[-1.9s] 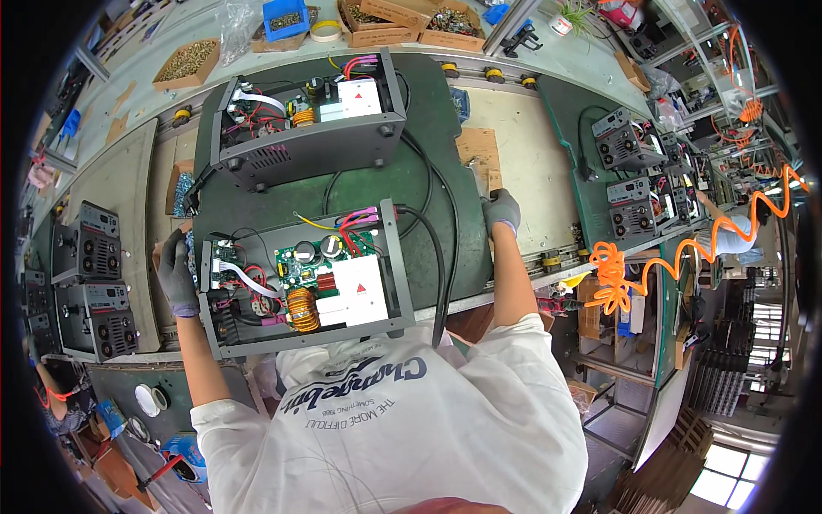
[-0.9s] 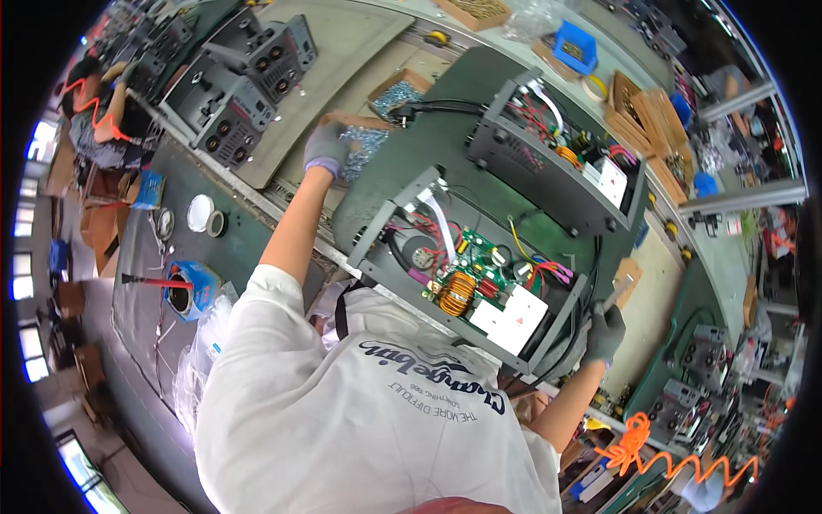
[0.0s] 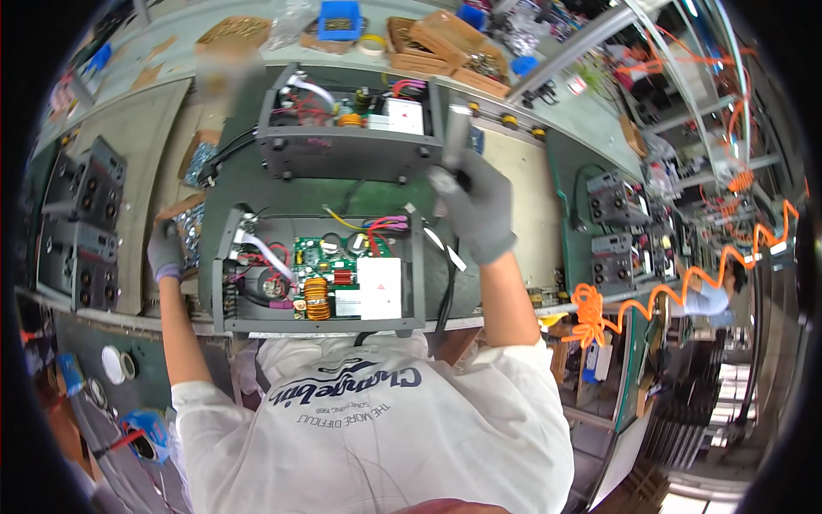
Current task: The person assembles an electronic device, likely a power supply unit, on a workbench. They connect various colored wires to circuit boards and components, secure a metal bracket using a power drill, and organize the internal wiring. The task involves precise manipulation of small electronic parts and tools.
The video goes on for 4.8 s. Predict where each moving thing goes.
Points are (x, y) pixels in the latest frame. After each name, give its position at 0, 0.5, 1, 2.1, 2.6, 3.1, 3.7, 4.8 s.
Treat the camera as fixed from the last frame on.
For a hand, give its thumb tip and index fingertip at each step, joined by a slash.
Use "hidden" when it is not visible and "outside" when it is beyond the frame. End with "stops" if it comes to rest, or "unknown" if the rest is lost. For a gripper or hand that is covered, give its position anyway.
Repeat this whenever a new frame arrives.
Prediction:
long silver metal bracket: (451, 157) (281, 176) (270, 234) (268, 191) hidden hidden hidden hidden
left hand: (170, 223)/(167, 220) (231, 168)/(254, 156) (241, 171)/(269, 183) (288, 272)/(287, 264) (196, 258)/(213, 250) (202, 263)/(220, 254) (203, 266)/(219, 257) (216, 268)/(234, 261)
right hand: (434, 172)/(440, 164) (267, 173)/(278, 163) (271, 187)/(253, 171) (253, 191)/(256, 180) (263, 298)/(271, 287) (269, 310)/(270, 303) (254, 316)/(256, 315) (274, 308)/(279, 300)

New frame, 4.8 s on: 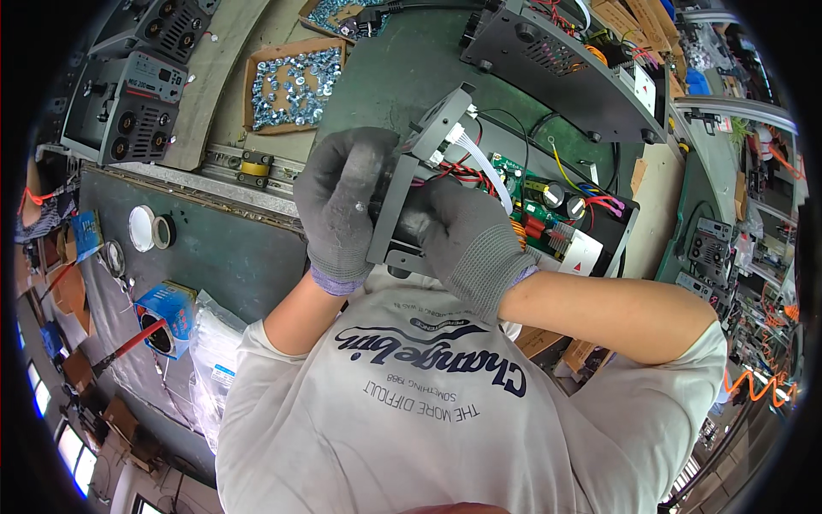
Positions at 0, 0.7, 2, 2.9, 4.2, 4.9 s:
long silver metal bracket: hidden hidden (469, 175) (483, 217) hidden hidden
small silver bolt: hidden hidden (493, 180) (501, 227) hidden hidden
left hand: (364, 143)/(383, 139) (376, 157)/(388, 144) (484, 289)/(461, 243) (477, 253)/(467, 213) (366, 170)/(377, 148) (367, 175)/(386, 158)
right hand: (416, 219)/(420, 208) (423, 226)/(420, 212) (508, 198)/(505, 169) (533, 240)/(517, 203) (429, 226)/(417, 217) (417, 230)/(414, 217)

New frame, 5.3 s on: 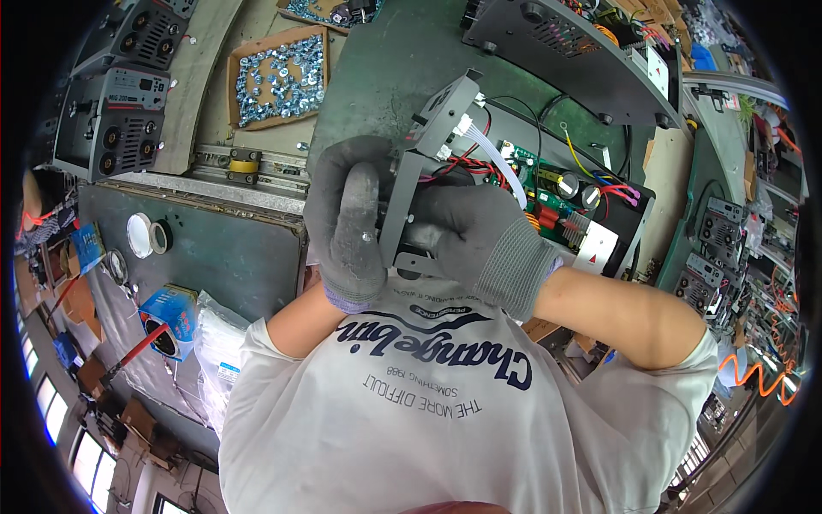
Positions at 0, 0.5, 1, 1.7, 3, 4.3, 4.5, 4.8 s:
long silver metal bracket: hidden hidden (563, 260) (507, 247) stops
long silver metal bracket: hidden hidden hidden (692, 232) (690, 170) stops
left hand: (356, 171)/(379, 150) (374, 175)/(393, 156) (347, 145)/(356, 121) (258, 84)/(273, 65) (734, 172)/(679, 131) (624, 199)/(642, 205) (634, 202)/(655, 210) (631, 203)/(648, 209)
right hand: (416, 226)/(405, 214) (428, 231)/(427, 220) (450, 246)/(452, 220) (682, 210)/(686, 199) (699, 164)/(726, 133) (702, 179)/(706, 151) (699, 182)/(713, 156) (708, 190)/(724, 173)

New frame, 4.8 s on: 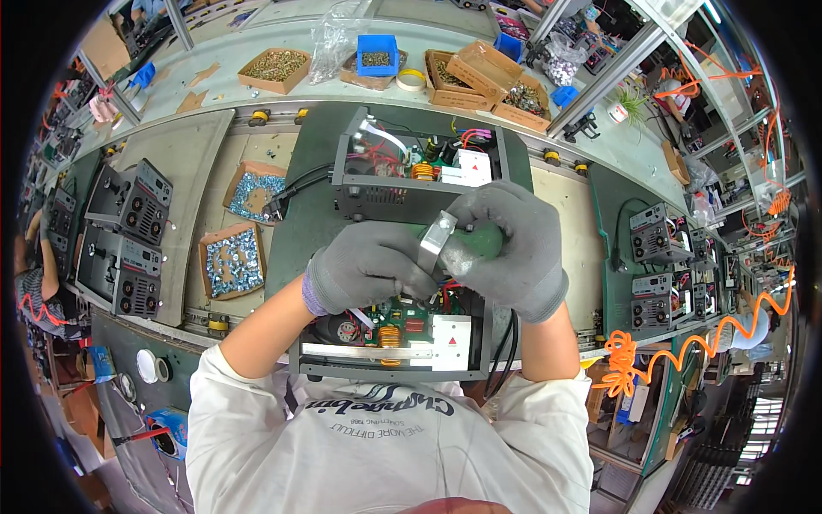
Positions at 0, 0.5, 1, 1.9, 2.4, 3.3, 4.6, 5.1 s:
long silver metal bracket: (434, 242) (437, 252) (441, 227) (469, 195) (454, 225) stops
open grey power supply chassis: (421, 164) (421, 164) (421, 164) (432, 177) (432, 195) stops
small silver bolt: (444, 221) (454, 229) (452, 204) hidden hidden hidden hidden hidden
left hand: (417, 291)/(427, 288) (412, 304)/(421, 307) (420, 279)/(427, 271) (357, 162)/(355, 112) (355, 179)/(355, 125) stops
right hand: (450, 248)/(458, 225) (437, 255)/(421, 231) (448, 223)/(432, 200) (370, 193)/(374, 182) (356, 213)/(360, 208) stops

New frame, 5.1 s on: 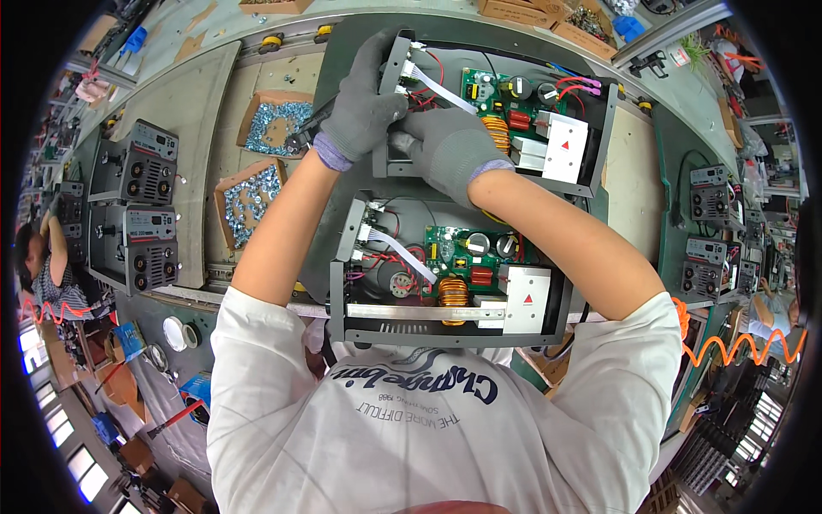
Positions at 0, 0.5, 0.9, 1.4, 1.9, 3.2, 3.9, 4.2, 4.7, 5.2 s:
long silver metal bracket: (424, 314) (424, 314) (424, 314) (424, 314) (424, 314) (424, 314) (424, 314) (424, 314) (474, 318) (471, 316)
long silver metal bracket: (527, 161) (520, 145) (412, 93) (411, 93) hidden hidden hidden hidden hidden hidden
open grey power supply chassis: (496, 118) (493, 109) (492, 86) (485, 90) (482, 103) stops
red and grey pneumatic screwdriver: hidden hidden hidden hidden hidden (686, 390) (669, 390) (666, 397) (633, 420) (575, 467)
left hand: (398, 100)/(393, 33) (401, 88)/(394, 31) (403, 56)/(397, 31) (299, 148)/(301, 139) (281, 123)/(282, 117) (427, 267)/(442, 240) (487, 290)/(498, 302) (487, 287)/(495, 308) (457, 319)/(444, 308) (461, 306)/(445, 301)
right hand: (396, 142)/(406, 135) (420, 131)/(415, 128) (422, 85)/(418, 80) (416, 83)/(416, 82) (506, 94)/(505, 72) (692, 381)/(710, 365) (696, 427)/(748, 383) (701, 432)/(750, 390) (642, 454)/(719, 396) (547, 462)/(589, 449)

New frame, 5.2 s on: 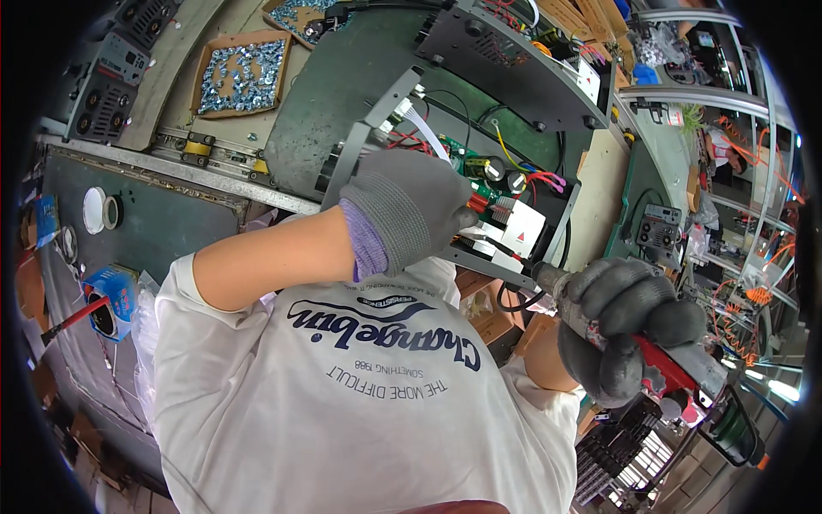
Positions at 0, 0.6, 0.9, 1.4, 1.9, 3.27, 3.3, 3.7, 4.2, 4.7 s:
red and grey pneumatic screwdriver: (645, 353) (641, 330) (644, 337) (661, 344) (677, 304) (659, 317) (659, 317) (655, 328) (636, 349) (637, 347)
left hand: (461, 220)/(439, 213) (456, 216)/(437, 206) (465, 200)/(445, 194) (488, 163)/(505, 165) (510, 166)/(506, 173) (490, 152)/(496, 167) (490, 160)/(498, 168) (484, 164)/(503, 171) (479, 170)/(500, 180) (478, 173)/(500, 177)
right hand: (620, 351)/(651, 336) (609, 338)/(651, 306) (611, 341)/(651, 308) (633, 351)/(694, 291) (721, 351)/(742, 309) (702, 352)/(726, 298) (696, 354)/(725, 294) (669, 352)/(722, 286) (623, 365)/(663, 321) (618, 362)/(639, 335)

